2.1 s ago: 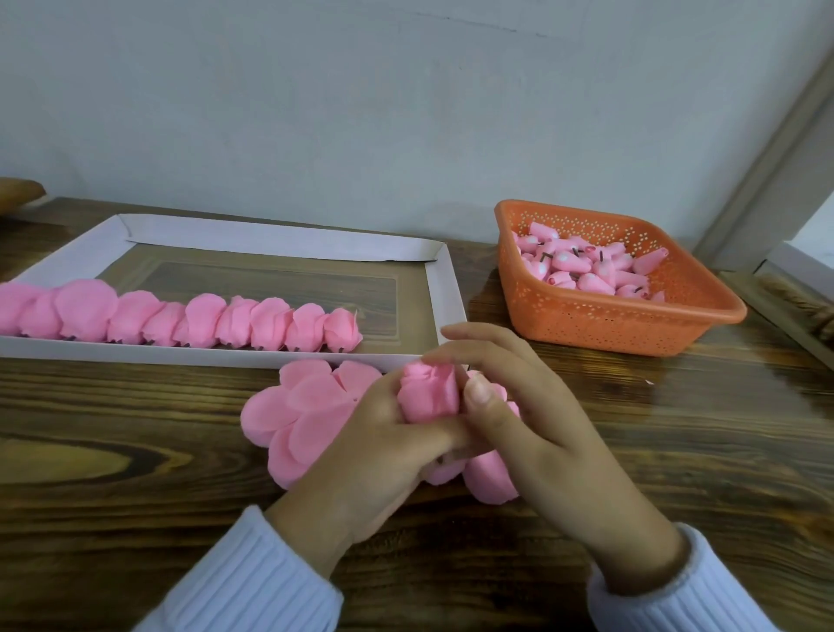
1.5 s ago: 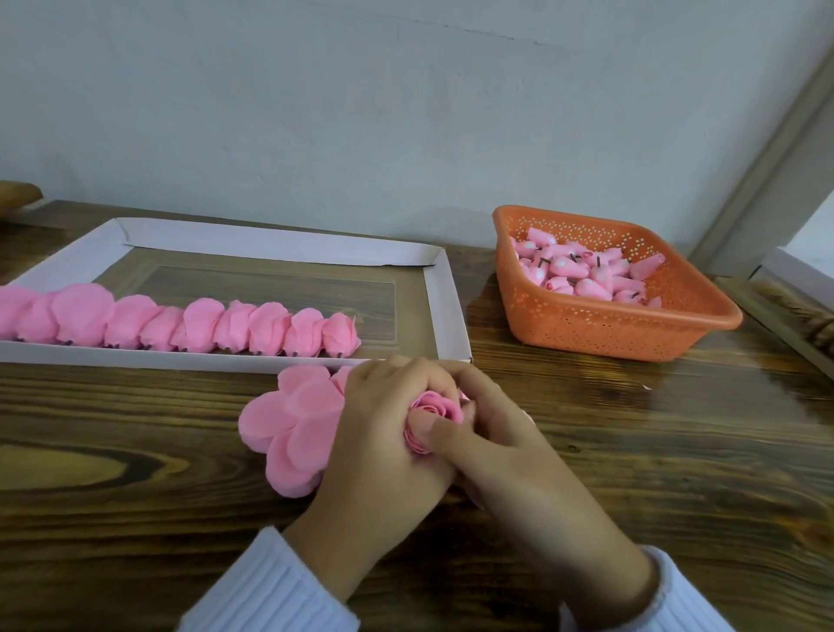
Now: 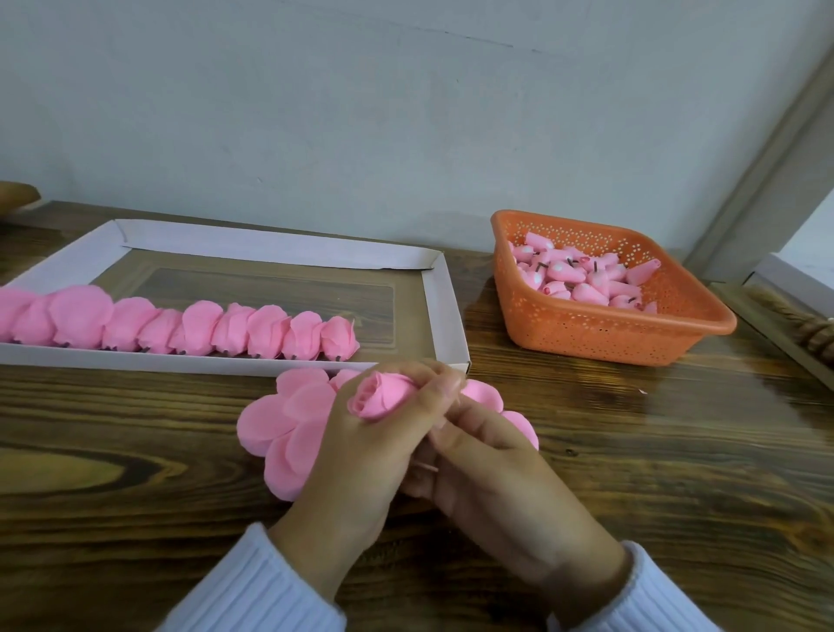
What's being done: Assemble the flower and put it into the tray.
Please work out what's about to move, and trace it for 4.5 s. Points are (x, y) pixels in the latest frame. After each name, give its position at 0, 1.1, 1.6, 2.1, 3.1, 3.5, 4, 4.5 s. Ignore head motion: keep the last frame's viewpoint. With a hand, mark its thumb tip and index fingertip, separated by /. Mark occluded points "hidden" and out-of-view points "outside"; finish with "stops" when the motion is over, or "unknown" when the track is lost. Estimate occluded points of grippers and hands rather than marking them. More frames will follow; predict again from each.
pink foam rose: (384, 397) (372, 398) (424, 420) (376, 399) (390, 394) (386, 389) (362, 386) (356, 285)
left hand: (468, 388)/(466, 386) (456, 370)/(452, 373) (458, 396)/(463, 359) (407, 343)/(424, 355) (461, 383)/(478, 388) (462, 374)/(459, 415) (435, 358)/(434, 409) (275, 316)/(258, 308)
right hand: (416, 412)/(374, 394) (435, 392)/(391, 389) (406, 429)/(393, 368) (382, 442)/(381, 398) (422, 407)/(381, 391) (412, 399)/(380, 389) (391, 422)/(372, 404) (369, 298)/(354, 302)

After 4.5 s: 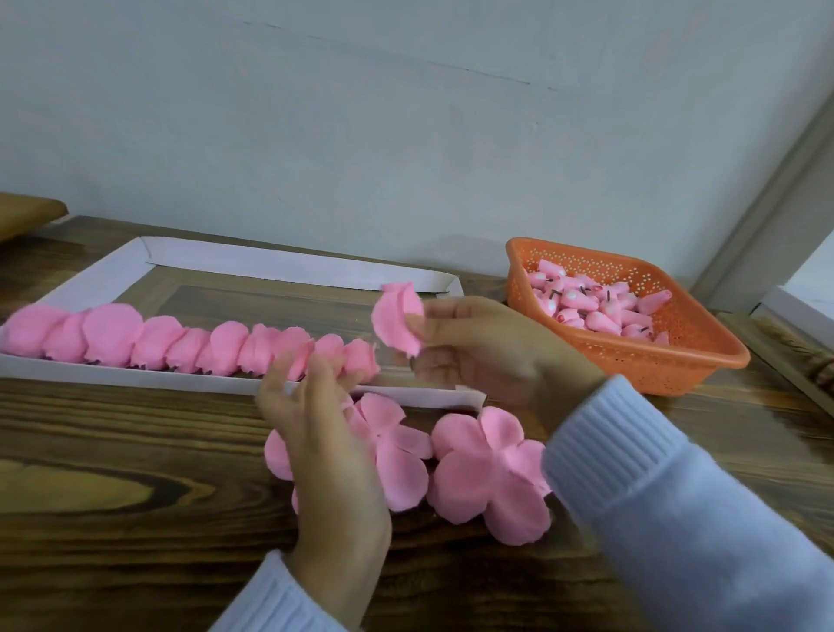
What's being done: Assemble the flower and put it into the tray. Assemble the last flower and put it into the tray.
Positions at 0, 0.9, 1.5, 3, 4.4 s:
pink foam rose: (397, 319) (387, 363) (397, 361) stops
pink rose bud with stem: hidden hidden hidden (552, 330) (545, 402)
pink five-petal foam layer: (384, 450) (384, 450) (384, 450) (391, 428) (381, 422)
left hand: (315, 344)/(295, 335) (338, 374)/(333, 343) (342, 373)/(347, 351) (503, 457)/(509, 447) (446, 504)/(451, 497)
right hand: (400, 327)/(385, 330) (391, 362)/(402, 368) (441, 292)/(441, 291) (544, 312)/(524, 326) (546, 407)/(518, 406)

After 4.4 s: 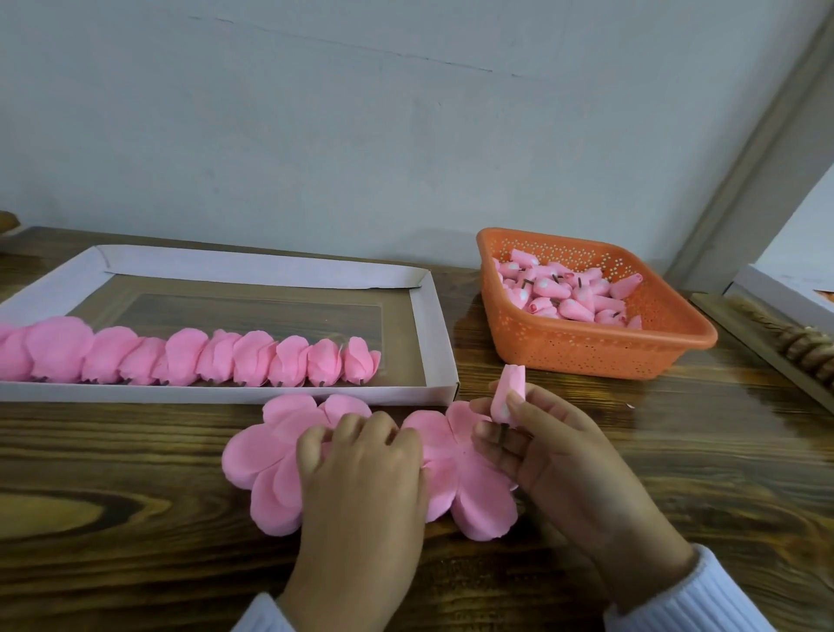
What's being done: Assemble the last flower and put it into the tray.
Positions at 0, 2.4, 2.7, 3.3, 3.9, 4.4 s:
pink rose bud with stem: (508, 394) hidden (437, 472) (398, 443) (457, 473) (478, 474)
pink five-petal foam layer: (349, 424) hidden (454, 484) (414, 457) (460, 480) (474, 480)

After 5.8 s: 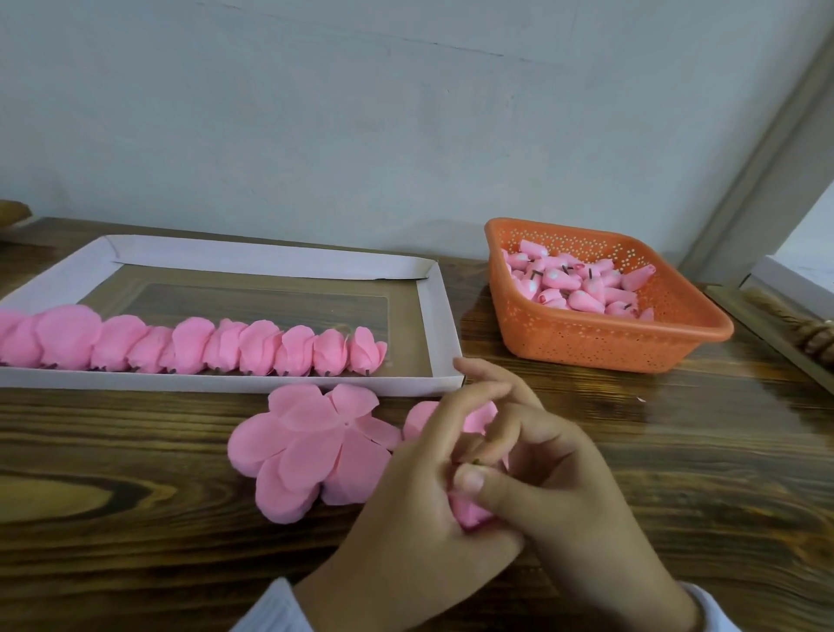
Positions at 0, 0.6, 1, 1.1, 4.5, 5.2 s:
pink rose bud with stem: (469, 498) (312, 395) (247, 383) (252, 384) hidden hidden
pink five-petal foam layer: (470, 504) (312, 399) (247, 386) (252, 387) hidden hidden
pink five-petal foam layer: (338, 435) (338, 435) (342, 437) (343, 436) (432, 426) (406, 434)
left hand: (522, 503)/(524, 382) (370, 366)/(361, 363) (302, 355)/(280, 379) (310, 357)/(281, 382) unknown
right hand: (453, 488)/(485, 494) (436, 373)/(434, 354) (365, 463)/(337, 427) (368, 446)/(355, 442) (446, 406)/(443, 411) (435, 413)/(436, 415)

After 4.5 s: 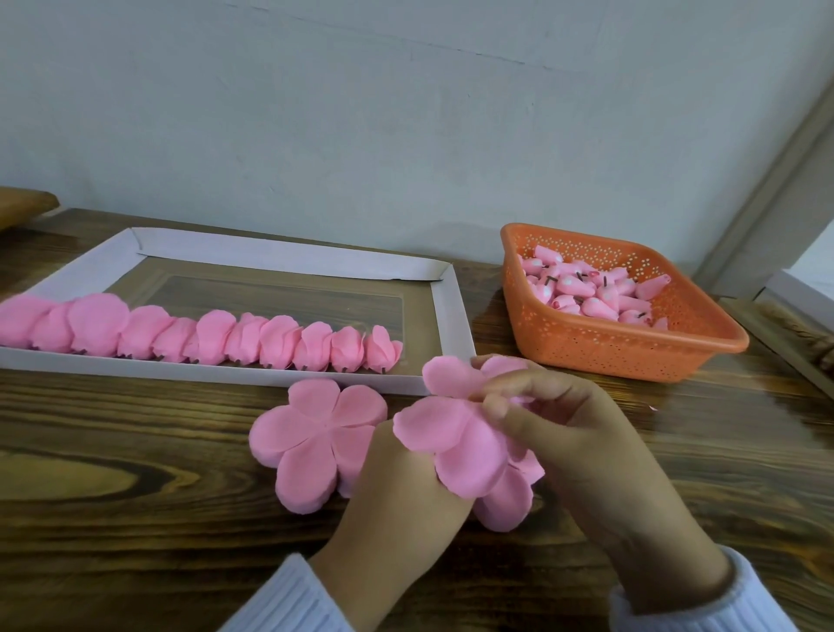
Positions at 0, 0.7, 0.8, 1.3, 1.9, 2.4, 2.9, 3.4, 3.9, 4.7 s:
pink rose bud with stem: hidden hidden hidden (468, 445) (476, 464) (482, 474) (445, 429) (416, 411) (473, 459) (455, 432)
pink five-petal foam layer: (467, 420) (441, 427) (443, 428) (465, 446) (476, 467) (483, 476) (457, 443) (425, 419) (482, 459) (471, 450)
right hand: (469, 404)/(466, 409) (456, 411)/(458, 412) (456, 429)/(452, 419) (474, 415)/(467, 408) (471, 441)/(473, 444) (474, 487)/(456, 442) (487, 412)/(422, 402) (487, 396)/(481, 368) (505, 397)/(481, 401) (520, 424)/(489, 427)

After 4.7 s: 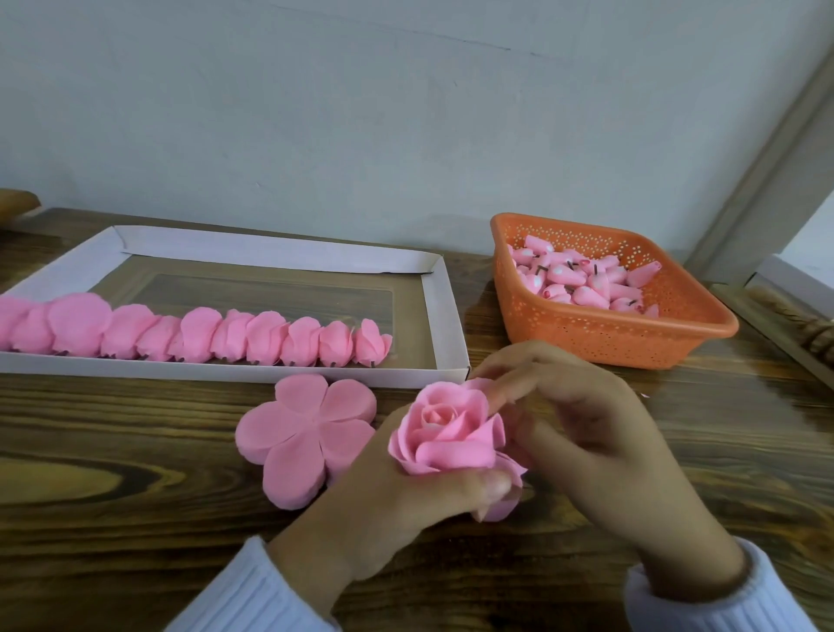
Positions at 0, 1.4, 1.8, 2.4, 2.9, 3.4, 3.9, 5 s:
pink rose bud with stem: (440, 424) (456, 433) (451, 431) (460, 434) (468, 433) (460, 421) (453, 414) (451, 416)
pink five-petal foam layer: (451, 440) (465, 448) (456, 445) (460, 444) (466, 446) (463, 432) (455, 423) (454, 429)
left hand: (508, 479)/(513, 434) (497, 472)/(530, 456) (499, 456)/(533, 458) (513, 514)/(537, 455) (508, 506)/(545, 437) (482, 415)/(529, 430) (472, 395)/(511, 414) (503, 467)/(494, 409)
right hand: (505, 413)/(475, 417) (523, 467)/(524, 486) (499, 481)/(493, 476) (481, 457)/(457, 425) (466, 470)/(453, 474) (481, 471)/(469, 462) (468, 447)/(463, 461) (439, 457)/(437, 431)

